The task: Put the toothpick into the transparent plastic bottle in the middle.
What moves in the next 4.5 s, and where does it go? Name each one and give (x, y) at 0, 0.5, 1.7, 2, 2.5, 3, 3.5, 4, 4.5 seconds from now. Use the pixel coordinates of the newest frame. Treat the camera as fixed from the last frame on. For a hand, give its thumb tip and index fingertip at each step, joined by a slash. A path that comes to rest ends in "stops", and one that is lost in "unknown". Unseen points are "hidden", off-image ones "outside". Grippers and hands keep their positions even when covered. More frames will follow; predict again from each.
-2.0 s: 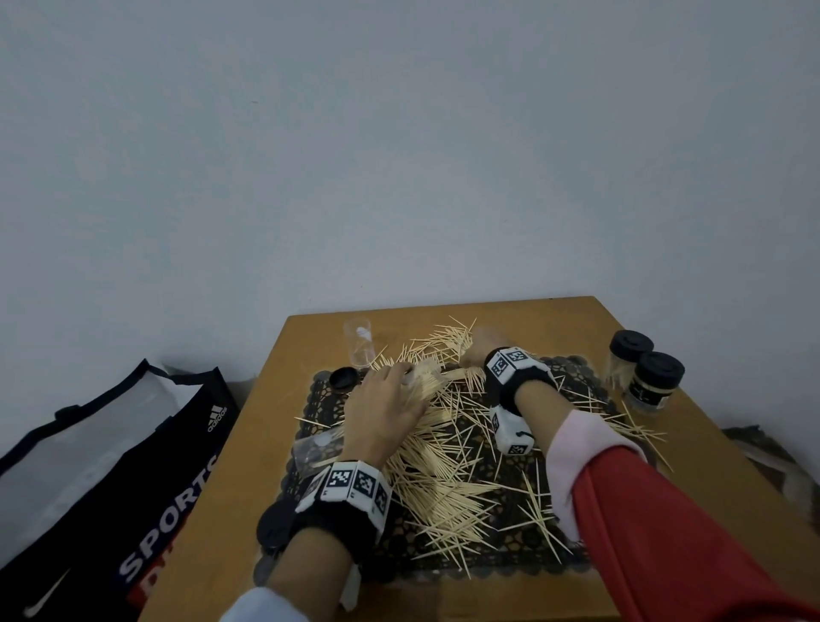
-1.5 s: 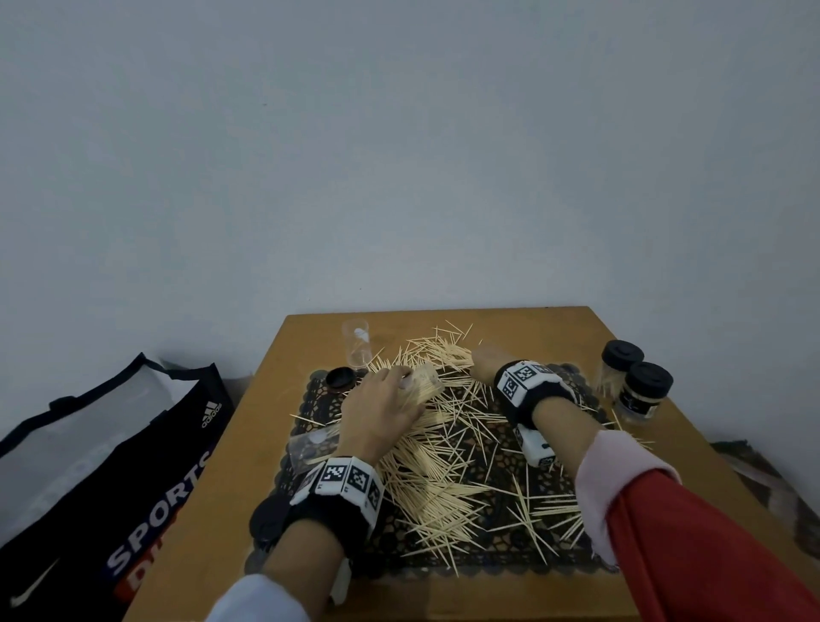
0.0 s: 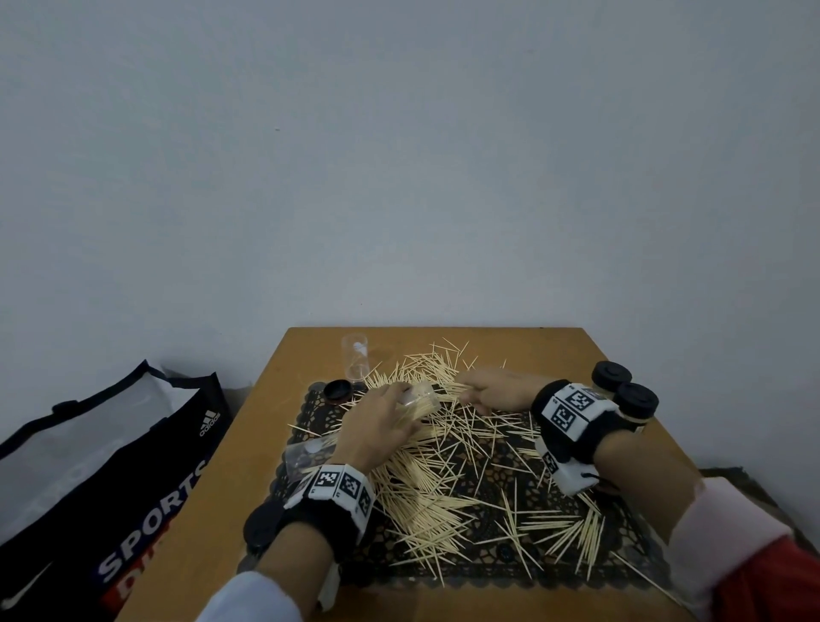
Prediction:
clear plastic bottle with toothpicks: (418, 403) (429, 404) (422, 394) (424, 395) (425, 393) (420, 389) (421, 389) (417, 386) (409, 386)
small bunch of toothpicks: (448, 396) (445, 389) (439, 382) (435, 385) hidden hidden hidden hidden hidden
left hand: (424, 416)/(411, 381) (437, 424)/(423, 389) (432, 409)/(415, 380) (435, 413)/(418, 381) (438, 409)/(419, 378) (432, 404)/(414, 379) (434, 405)/(416, 381) (431, 405)/(408, 360) (415, 400)/(398, 370)
right hand: (463, 396)/(464, 403) (451, 399)/(443, 389) (457, 388)/(431, 377) (441, 383)/(435, 378) (440, 374)/(432, 364) (448, 379)/(441, 375) (433, 369)/(434, 363) (434, 397)/(428, 366) (426, 379)/(422, 364)

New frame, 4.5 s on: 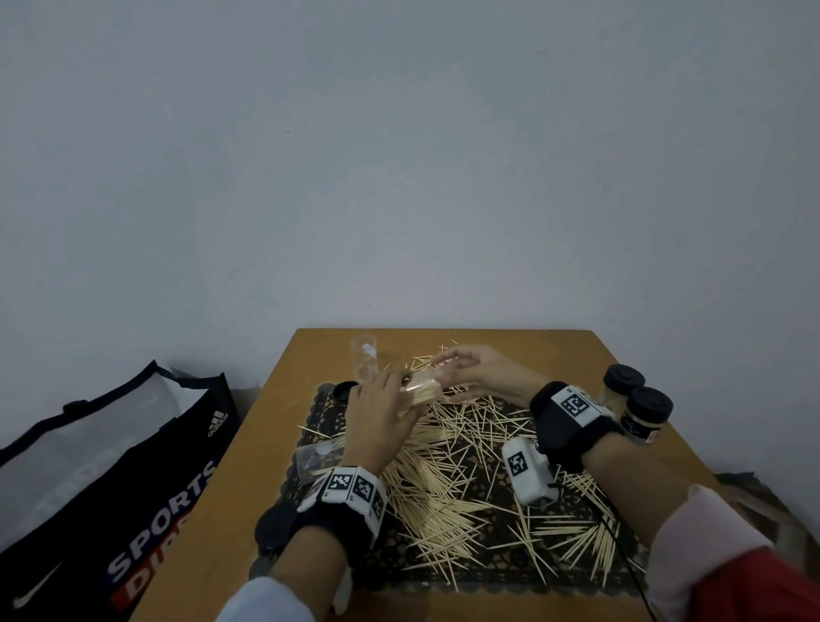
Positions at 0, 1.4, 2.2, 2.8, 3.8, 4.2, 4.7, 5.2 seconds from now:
right hand: (437, 381)/(433, 366) (436, 427)/(425, 400) (440, 436)/(447, 384) (446, 417)/(451, 411) (460, 394)/(456, 392) (464, 376)/(465, 378) (458, 389)/(455, 395) (458, 395)/(440, 375)

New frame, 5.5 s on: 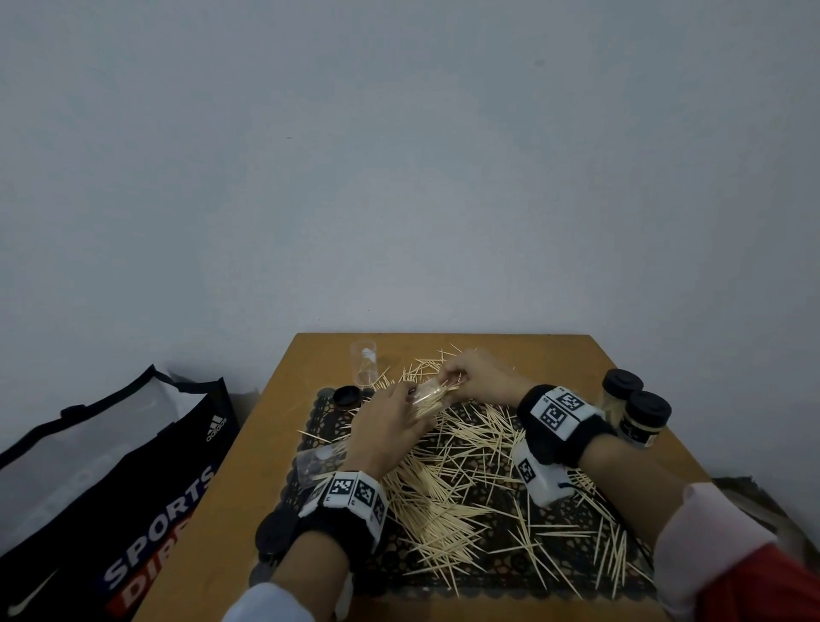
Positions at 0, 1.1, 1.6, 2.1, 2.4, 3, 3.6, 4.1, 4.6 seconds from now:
clear plastic bottle with toothpicks: (425, 399) (430, 398) (432, 400) (432, 399) (434, 398) (436, 403) (438, 405) (434, 409) (436, 412)
left hand: (437, 414)/(417, 385) (441, 412)/(421, 384) (444, 416)/(422, 383) (446, 415)/(423, 397) (448, 413)/(426, 402) (444, 421)/(427, 384) (441, 426)/(429, 376) (442, 424)/(426, 388) (442, 428)/(427, 391)
right hand: (446, 402)/(435, 391) (448, 387)/(444, 380) (448, 391)/(446, 379) (442, 384)/(441, 375) (442, 373)/(439, 368) (440, 407)/(433, 387) (459, 426)/(447, 388) (462, 439)/(496, 406) (477, 445)/(476, 402)

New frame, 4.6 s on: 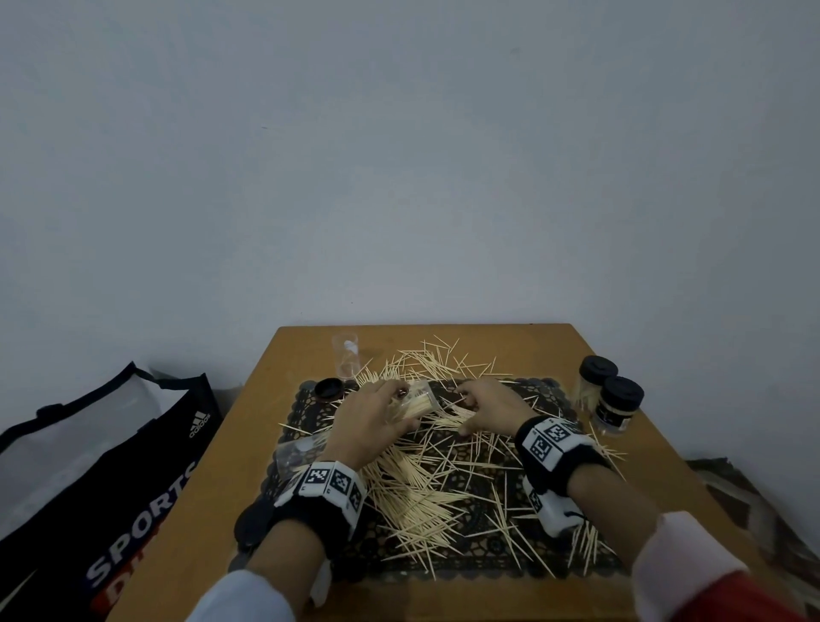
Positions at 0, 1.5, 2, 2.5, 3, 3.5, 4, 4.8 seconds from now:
clear plastic bottle with toothpicks: (416, 401) (417, 405) (422, 410) (426, 416) stops
small bunch of toothpicks: (454, 418) (449, 397) (443, 400) (443, 402) (440, 402) (439, 404) (446, 403) (446, 397)
left hand: (422, 417)/(407, 381) (421, 420)/(406, 386) (425, 426)/(413, 388) (430, 431)/(421, 394) (428, 425)/(415, 389) (430, 426)/(417, 388) (432, 429)/(420, 390) (435, 429)/(424, 393)
right hand: (457, 434)/(457, 391) (453, 393)/(452, 398) (447, 398)/(438, 399) (448, 397)/(438, 398) (459, 400)/(433, 385) (461, 402)/(430, 386) (455, 404)/(440, 390) (456, 395)/(442, 387)

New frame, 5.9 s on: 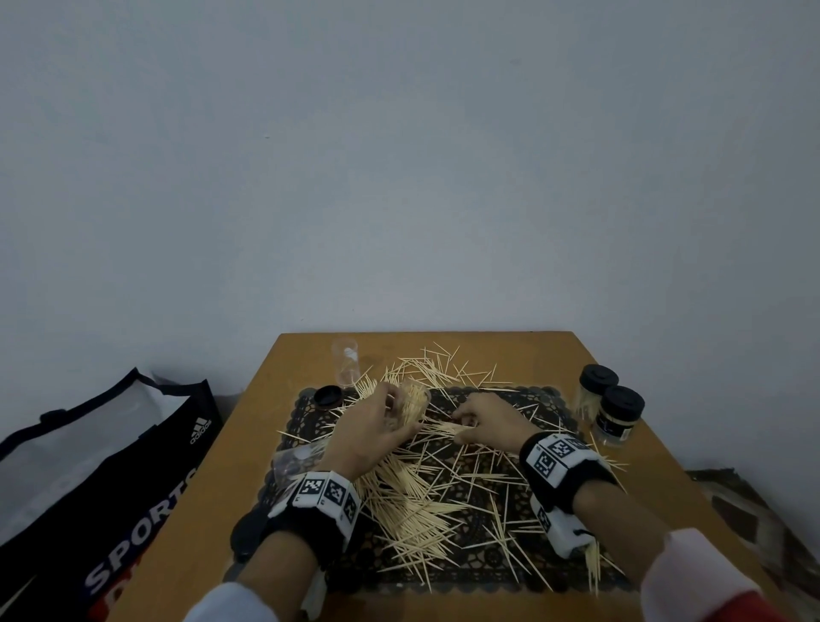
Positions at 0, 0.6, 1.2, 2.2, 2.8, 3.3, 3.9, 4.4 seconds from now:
clear plastic bottle with toothpicks: (409, 403) (410, 406) (412, 409) (418, 414) (423, 420) stops
small bunch of toothpicks: (447, 430) (451, 427) (452, 412) (439, 404) (446, 406) (446, 408) (443, 410) (448, 403)
left hand: (423, 422)/(402, 401) (423, 425)/(401, 401) (421, 428)/(404, 398) (427, 430)/(412, 400) (431, 436)/(419, 403) stops
right hand: (450, 437)/(450, 413) (461, 429)/(463, 422) (458, 404)/(462, 409) (449, 403)/(431, 382) (444, 409)/(441, 408) (444, 412)/(440, 409) (449, 405)/(442, 401) (456, 409)/(434, 401)

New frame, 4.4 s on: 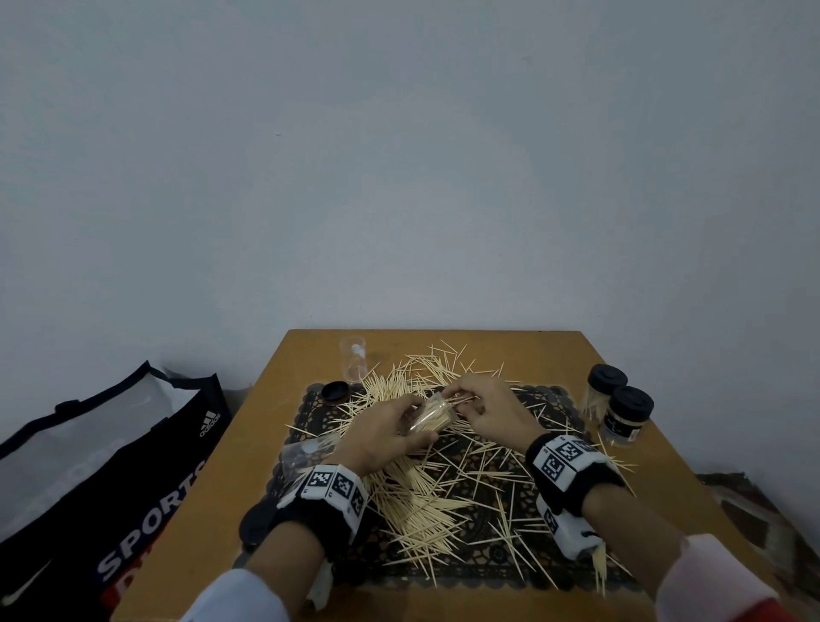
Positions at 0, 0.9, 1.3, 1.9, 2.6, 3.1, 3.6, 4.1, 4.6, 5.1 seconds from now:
small bunch of toothpicks: hidden hidden hidden (456, 428) (465, 424) (456, 399) (448, 412) (449, 411) (450, 408) hidden
right hand: (462, 407)/(441, 398) (464, 395)/(440, 372) (455, 417)/(448, 385) (467, 427)/(469, 426) (475, 418)/(475, 420) (467, 397)/(461, 399) (454, 410)/(450, 407) (457, 406)/(447, 403) (454, 405)/(447, 397) (454, 395)/(440, 378)

